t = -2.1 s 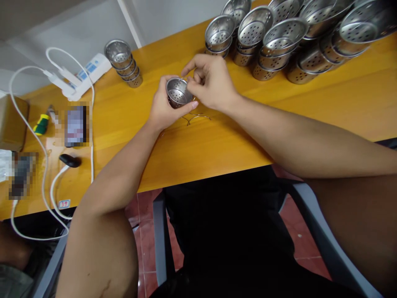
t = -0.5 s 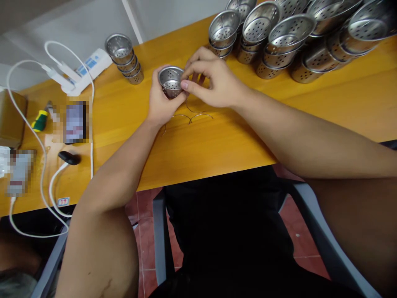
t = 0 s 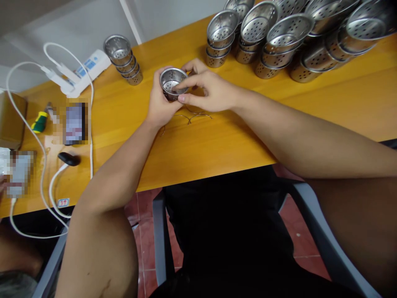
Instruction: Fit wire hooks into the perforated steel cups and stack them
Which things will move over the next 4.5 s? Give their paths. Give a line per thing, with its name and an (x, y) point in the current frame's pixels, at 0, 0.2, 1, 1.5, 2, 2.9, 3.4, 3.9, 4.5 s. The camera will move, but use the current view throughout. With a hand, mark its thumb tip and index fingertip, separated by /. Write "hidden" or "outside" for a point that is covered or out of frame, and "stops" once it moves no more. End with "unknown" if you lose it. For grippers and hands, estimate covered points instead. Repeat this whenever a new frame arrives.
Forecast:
perforated steel cup: (174, 84) (175, 83) (174, 82) (181, 79) (224, 69) (231, 67) (236, 66) stops
perforated steel cup: (117, 49) (117, 49) (117, 49) (117, 49) (117, 49) (117, 50) (148, 50) (164, 66) (167, 70)
left hand: (188, 99)/(172, 70) (190, 96)/(173, 70) (186, 95)/(170, 69) (185, 103)/(172, 71) (151, 74)/(128, 55) (126, 74)/(120, 71) (157, 76)/(156, 81) (169, 79)/(157, 80) (175, 83)/(160, 82)
right hand: (173, 107)/(171, 95) (174, 107)/(169, 95) (174, 100)/(166, 78) (188, 91)/(184, 91) (221, 81)/(222, 75) (204, 69)/(202, 64) (204, 119)/(202, 113) (203, 118)/(199, 115) (199, 118)/(198, 117)

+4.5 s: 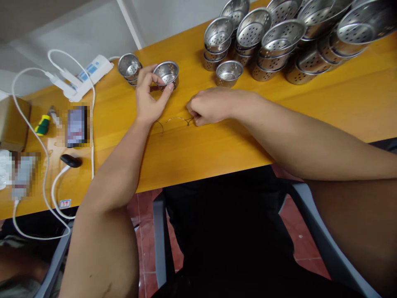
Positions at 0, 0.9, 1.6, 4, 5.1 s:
perforated steel cup: (166, 75) (165, 75) (160, 81) hidden (165, 88)
thin curved wire hook: (188, 111) (185, 113) (188, 96) (193, 75) (192, 74)
left hand: (174, 87)/(160, 86) (170, 90)/(158, 77) (173, 94)/(151, 66) unknown
right hand: (198, 120)/(197, 119) (189, 117)/(192, 112) (178, 106)/(186, 98) (178, 74)/(192, 77) (180, 80)/(187, 75)

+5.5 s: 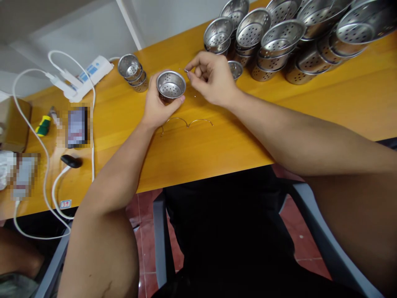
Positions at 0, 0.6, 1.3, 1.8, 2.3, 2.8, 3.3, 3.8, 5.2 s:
perforated steel cup: (171, 87) (168, 86) (174, 89) (177, 91) (176, 91) (175, 92) (169, 88) (169, 86) (211, 62)
thin curved wire hook: (190, 74) (189, 74) (187, 82) (190, 90) (187, 94) (188, 96) hidden hidden hidden
left hand: (180, 104)/(165, 74) (179, 105)/(163, 73) (189, 103)/(171, 78) (191, 109)/(176, 81) unknown
right hand: (177, 79)/(185, 76) (179, 79)/(185, 78) (174, 88)/(186, 86) (180, 88)/(182, 84) (174, 92)/(183, 86) (170, 93)/(183, 86) (171, 92)/(179, 85) (169, 106)/(169, 97) (213, 77)/(209, 70)

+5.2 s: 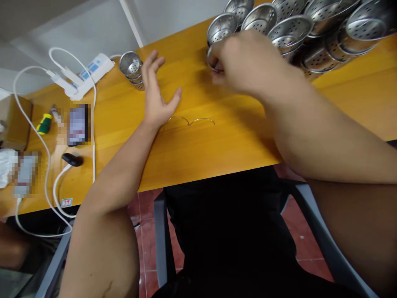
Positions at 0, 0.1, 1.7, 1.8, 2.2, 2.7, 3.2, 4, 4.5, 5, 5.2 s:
perforated steel cup: (214, 60) (227, 64) (241, 58) stops
perforated steel cup: (130, 65) (130, 65) hidden (144, 69) (176, 76) (189, 86) (192, 85) stops
perforated steel cup: (136, 78) hidden hidden (148, 84) (166, 87) (158, 74) (160, 76) (158, 75) (157, 77) (171, 81) (175, 82)
thin curved wire hook: (202, 118) (202, 118) (202, 118) (202, 118) (202, 118) (202, 118) (202, 118) (197, 121) (192, 115) (191, 77) (193, 78)
left hand: (183, 99)/(163, 62) (167, 87)/(145, 55) unknown
right hand: (216, 75)/(211, 68) (229, 79)/(228, 69) (181, 93)/(189, 91) (182, 93)/(187, 89) (171, 103)/(169, 88) (187, 98)/(187, 97) (206, 119)/(209, 116) (201, 126)/(204, 120) (185, 125)/(183, 115) (173, 83)/(177, 77) (174, 82)/(173, 78)

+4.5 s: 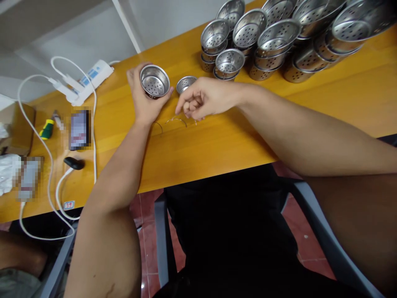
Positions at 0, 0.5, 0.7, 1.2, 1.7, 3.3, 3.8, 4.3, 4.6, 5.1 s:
perforated steel cup: (154, 82) (168, 85) (172, 86) (172, 89) (172, 90) (164, 86) (168, 87) (170, 79) (208, 35) (224, 58)
thin curved wire hook: (188, 117) (185, 81) (187, 82) (185, 84) (187, 94) hidden hidden hidden hidden hidden
left hand: (172, 94)/(147, 67) (186, 103)/(163, 69) (189, 109)/(168, 73) (187, 107)/(172, 77) (183, 109)/(171, 81) (176, 95)/(162, 74) (180, 99)/(166, 76) (181, 99)/(162, 65) (176, 96)/(161, 72) (169, 88)/(155, 78)
right hand: (182, 127)/(180, 118) (169, 88)/(173, 82) (170, 86)/(169, 82) (174, 87)/(179, 81) (167, 97)/(183, 89) (170, 104)/(174, 94) (169, 107)/(175, 99) (178, 100)/(175, 97) (210, 55)/(204, 46) (232, 66)/(226, 60)

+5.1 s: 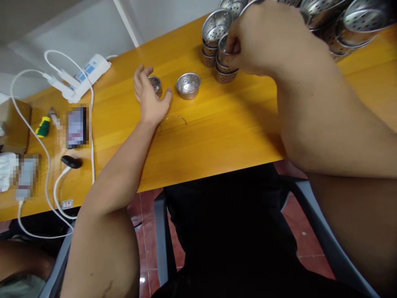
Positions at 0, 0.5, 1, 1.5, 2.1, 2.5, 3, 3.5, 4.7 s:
perforated steel cup: (188, 86) (186, 85) (171, 78) (148, 72) (157, 74) (156, 73) (154, 75) (163, 78) (164, 82)
perforated steel cup: (228, 50) (236, 45) stops
perforated steel cup: (154, 86) (153, 87) (167, 93) (171, 88) (171, 88) (171, 88) (171, 88) hidden hidden
thin curved wire hook: (176, 116) (176, 116) (176, 116) (175, 116) (198, 131) (180, 123) (176, 106) (182, 66) (189, 61)
left hand: (169, 83)/(154, 73) (165, 84)/(147, 82) (181, 99)/(164, 69) (159, 86)/(140, 71) (177, 85)/(153, 68) (171, 86)/(149, 65) (172, 88)/(146, 63) (180, 91)/(153, 62) (178, 98)/(155, 65)
right hand: (235, 60)/(229, 53) (180, 100)/(195, 90) (178, 94)/(171, 95) (183, 118)/(180, 119) (200, 126)/(196, 119) (188, 122)/(187, 118) (183, 97)/(186, 98) (181, 71)/(184, 73) (186, 66)/(186, 63)

